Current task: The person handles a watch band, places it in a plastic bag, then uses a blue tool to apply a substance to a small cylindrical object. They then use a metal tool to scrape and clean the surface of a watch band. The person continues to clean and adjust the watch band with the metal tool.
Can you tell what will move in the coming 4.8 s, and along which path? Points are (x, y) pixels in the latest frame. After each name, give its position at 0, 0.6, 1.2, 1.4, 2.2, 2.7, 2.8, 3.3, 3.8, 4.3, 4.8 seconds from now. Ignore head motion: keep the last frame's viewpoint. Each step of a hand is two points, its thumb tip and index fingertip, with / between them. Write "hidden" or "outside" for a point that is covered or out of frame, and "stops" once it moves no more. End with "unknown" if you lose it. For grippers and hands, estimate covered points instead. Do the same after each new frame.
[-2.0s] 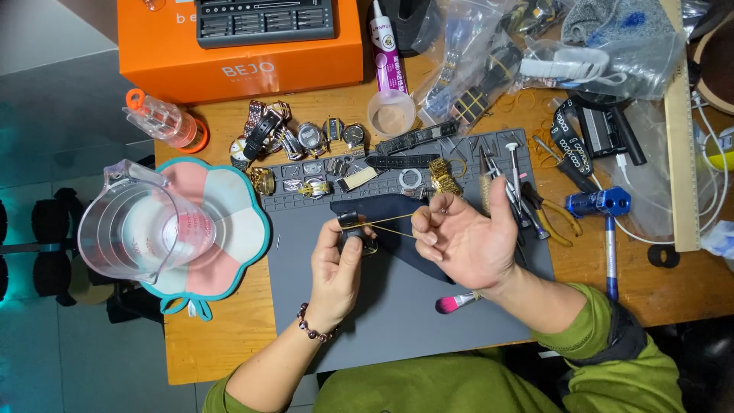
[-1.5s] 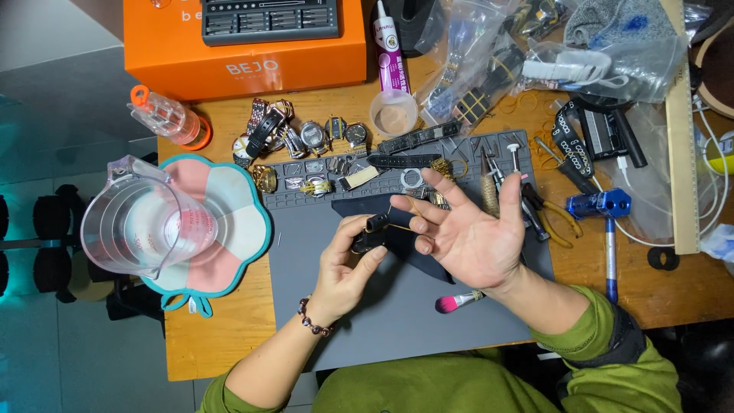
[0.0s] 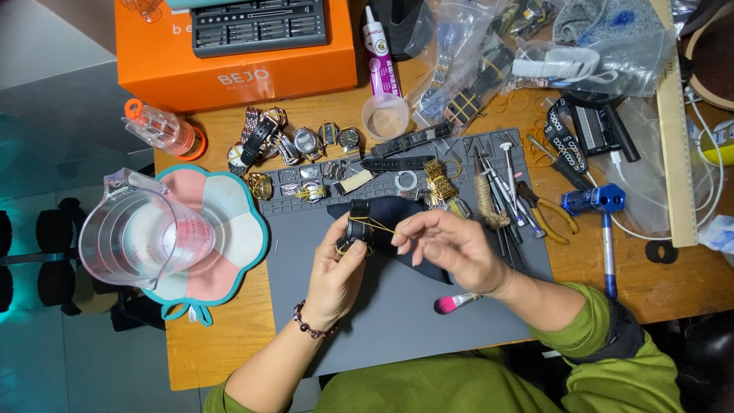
black-strapped wristwatch: (357, 226) (366, 239) (393, 245) (392, 237) (384, 238) (353, 228) (347, 226) (341, 215) (345, 218) (349, 231) (385, 248)
yellow rubber band: (374, 224) (391, 230) (405, 230) (402, 233) (395, 233) (362, 213) (361, 210) (354, 203) (353, 204) (354, 220) (399, 242)
small clear zip bag with blue writing: hidden hidden hidden hidden (472, 28) (472, 28) (472, 28) (449, 6) (417, 110) (371, 254) (383, 246)
left hand: (366, 241)/(363, 210) (370, 254)/(366, 224) (382, 255)/(388, 235) (370, 246)/(385, 231) (376, 247)/(381, 235) (366, 237)/(357, 219) (359, 235)/(349, 216) (338, 223)/(342, 207) (330, 222)/(341, 219) (333, 220)/(350, 217) (381, 247)/(384, 239)
right hand: (428, 248)/(406, 232) (499, 177)/(424, 196) (511, 182)/(414, 181) (509, 190)/(407, 181) (461, 239)/(399, 208) (411, 163)/(404, 153) (411, 111)/(401, 98) (423, 22)/(435, 24) outside (399, 309)/(396, 290) (423, 248)/(425, 210)

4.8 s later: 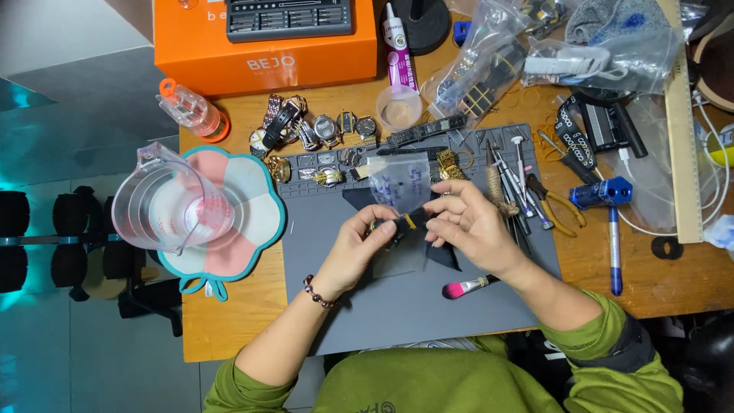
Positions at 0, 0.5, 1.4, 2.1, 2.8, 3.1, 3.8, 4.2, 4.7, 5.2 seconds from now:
black-strapped wristwatch: (396, 227) (418, 267) (458, 244) (450, 294) (400, 253) (388, 253) (374, 280) (397, 263) (416, 266) (344, 222)
yellow rubber band: (409, 221) hidden hidden (454, 289) (402, 261) (382, 250) hidden hidden hidden hidden
small clear zip bag with blue writing: (399, 209) (399, 238) (399, 259) (379, 287) (385, 295) (383, 292) (369, 283) (403, 252) (417, 254) (356, 199)
left hand: (392, 225)/(395, 219) (392, 219)/(406, 224) (401, 247)/(385, 253) (422, 295)/(430, 247) (410, 297)/(425, 247) (394, 277)/(413, 231) (383, 262)/(404, 232) (401, 294)/(419, 237) (410, 303)/(425, 256) (355, 228)/(348, 195)
right hand: (434, 224)/(436, 190) (414, 254)/(408, 238) (449, 246)/(449, 241) (432, 310)/(440, 300) (395, 245)/(389, 226) (389, 244)/(382, 229) (378, 289)/(374, 269) (413, 261)/(407, 255) (430, 244)/(426, 241) (434, 178)/(428, 157)

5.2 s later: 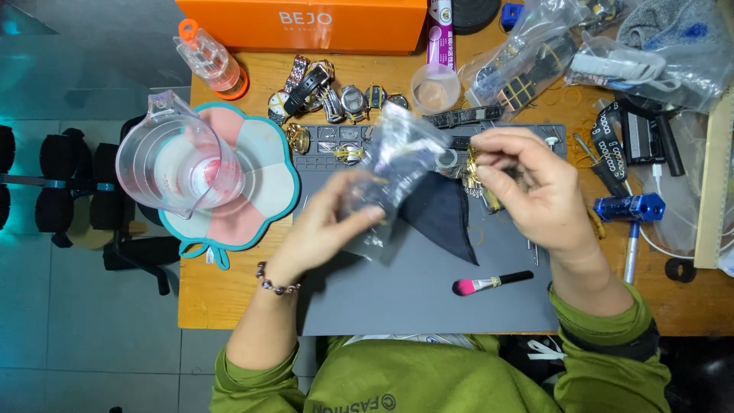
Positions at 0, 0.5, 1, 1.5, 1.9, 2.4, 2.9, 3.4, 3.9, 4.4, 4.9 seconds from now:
black-strapped wristwatch: (369, 204) (326, 184) (320, 184) stops
small clear zip bag with blue writing: (388, 181) (323, 160) stops
black watch band with beige underside: (430, 133) (436, 123) (443, 111) (536, 150) (448, 205) (441, 203) (444, 202) (454, 199) (447, 199) (447, 199) (441, 211)
dark navy cloth: (438, 212) (438, 212) (439, 214) (391, 237) (362, 243) stops
twine-wrapped metal chisel: (527, 185) (527, 185) (527, 185) (527, 185) (527, 185) (527, 185) (527, 185) (521, 179) (516, 173) (563, 151) (564, 112)
left hand: (387, 214)/(381, 176) (319, 182)/(315, 155) (407, 230)/(428, 211) (376, 247)/(371, 246) (447, 246)/(425, 198) (429, 222)/(430, 196) (437, 217)/(443, 192) (446, 212)/(446, 199) (439, 209)/(438, 193) (449, 213)/(446, 188) (440, 224)/(439, 197)
right hand: (482, 170)/(479, 146) (397, 158)/(392, 152) (450, 112)/(447, 93) (564, 134)/(591, 93) (463, 199)/(476, 170) (464, 200)/(462, 192) (461, 200)/(458, 191) (514, 175)/(518, 169) (511, 216)/(507, 192) (555, 151)/(570, 142) (546, 115)/(583, 85)

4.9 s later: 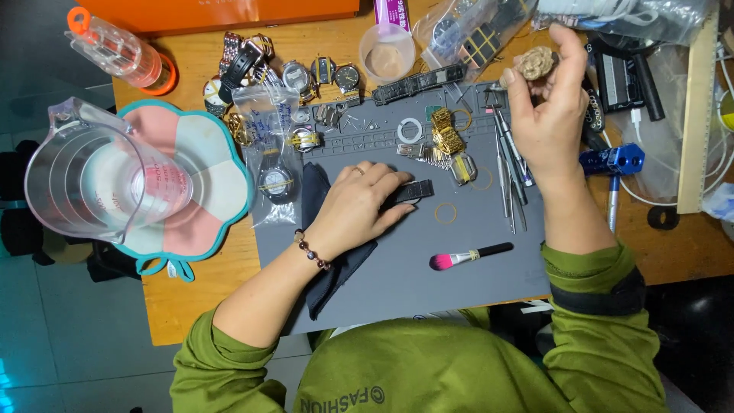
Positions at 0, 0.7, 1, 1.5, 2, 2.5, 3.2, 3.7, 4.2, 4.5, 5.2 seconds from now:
twine-wrapped metal chisel: (531, 67) (435, 183) (430, 184) (426, 192) (433, 195) (427, 198) (429, 203) (426, 203) (426, 202) (419, 194) (404, 185)
blue metal block tool: (614, 161) (614, 161) (614, 161) (614, 161) (614, 161) (614, 161) (617, 146) (483, 192) (486, 175) (448, 175) (443, 186)
left hand: (411, 208)/(407, 178) (398, 205)/(394, 190) (399, 205)/(392, 194) (398, 207)/(394, 192) (421, 203)/(420, 186) (420, 202)/(424, 187) (414, 198)/(423, 185) (415, 196)/(424, 185) (413, 198)/(424, 186) (414, 199)/(422, 180) (410, 199)/(407, 184)
right hand: (512, 72)/(551, 32) (423, 183)/(433, 143) (424, 187)/(426, 148) (429, 194)/(418, 164) (432, 196)/(425, 170) (636, 185)/(708, 159) (590, 168)/(609, 125) (472, 214)/(488, 165) (472, 205)/(484, 146) (436, 192)/(448, 160) (430, 206)/(435, 170)

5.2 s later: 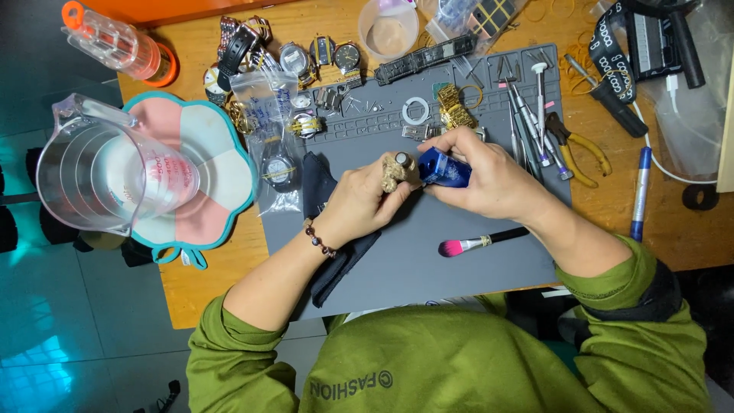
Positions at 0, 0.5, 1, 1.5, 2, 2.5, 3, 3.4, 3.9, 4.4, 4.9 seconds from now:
black watch band with beige underside: hidden (409, 181) (416, 178) (419, 175) (420, 174) hidden hidden hidden (432, 172) (425, 174) (425, 173)
twine-wrapped metal chisel: (399, 170) (390, 159) (395, 160) (387, 162) (392, 164) (417, 169) (409, 175) (407, 177) (408, 168) (390, 157) (392, 156)
blue metal block tool: (444, 170) (434, 170) (447, 159) (445, 158) (445, 158) (521, 145) (443, 175) (446, 161) (466, 150) (452, 155) (451, 155)
left hand: (409, 184)/(406, 168) (405, 174)/(403, 170) (404, 174)/(402, 170) (413, 168)/(416, 164) (410, 172)/(414, 164) (410, 178)/(421, 158) (412, 181)/(419, 158) (409, 182)/(415, 164) (413, 175)/(417, 161) (402, 169)/(405, 163) (411, 165)/(413, 159)
right hand: (430, 190)/(434, 153) (424, 191)/(421, 126) (424, 175)/(425, 121) (428, 176)/(428, 120) (428, 178)/(428, 118) (479, 168)/(516, 103) (441, 187)/(435, 143) (438, 180)/(447, 127) (447, 177)/(458, 124) (439, 171)/(450, 132) (439, 172)/(449, 131)

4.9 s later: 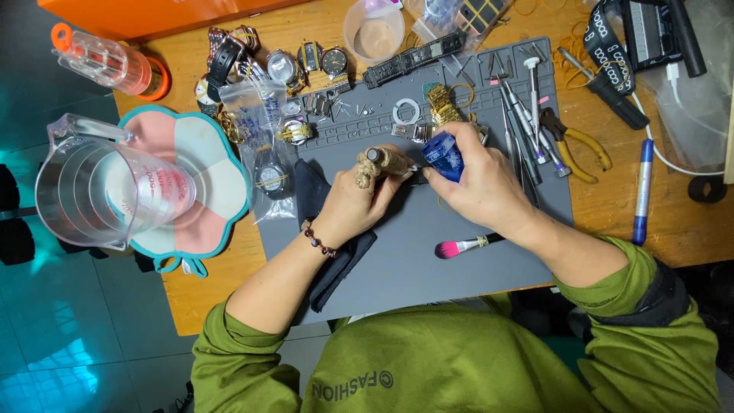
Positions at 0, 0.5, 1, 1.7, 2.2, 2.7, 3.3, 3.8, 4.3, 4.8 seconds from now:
twine-wrapped metal chisel: (381, 162) (380, 159) (370, 146) (394, 166) (420, 176) (414, 185) (408, 190) (401, 168) (358, 153) (381, 160)
blue metal block tool: (443, 157) (443, 157) (442, 158) (444, 157) (499, 175) (434, 173) (424, 181) (444, 156) stops
left hand: (400, 170)/(402, 163) (396, 171)/(398, 165) (402, 160)/(386, 160) (405, 174)/(403, 157) (398, 177)/(416, 160) (406, 179)/(415, 163) (408, 180)/(414, 160) (406, 176)/(405, 165) (392, 160)/(391, 159) (397, 172)/(400, 168)
right hand: (431, 175)/(439, 134) (432, 175)/(440, 134) (431, 176)/(440, 134) (427, 177)/(438, 134) (461, 205)/(512, 117) (415, 181)/(416, 126) (412, 195)/(409, 147) (425, 173)/(438, 140) (429, 170)/(437, 140) (430, 171)/(439, 140)

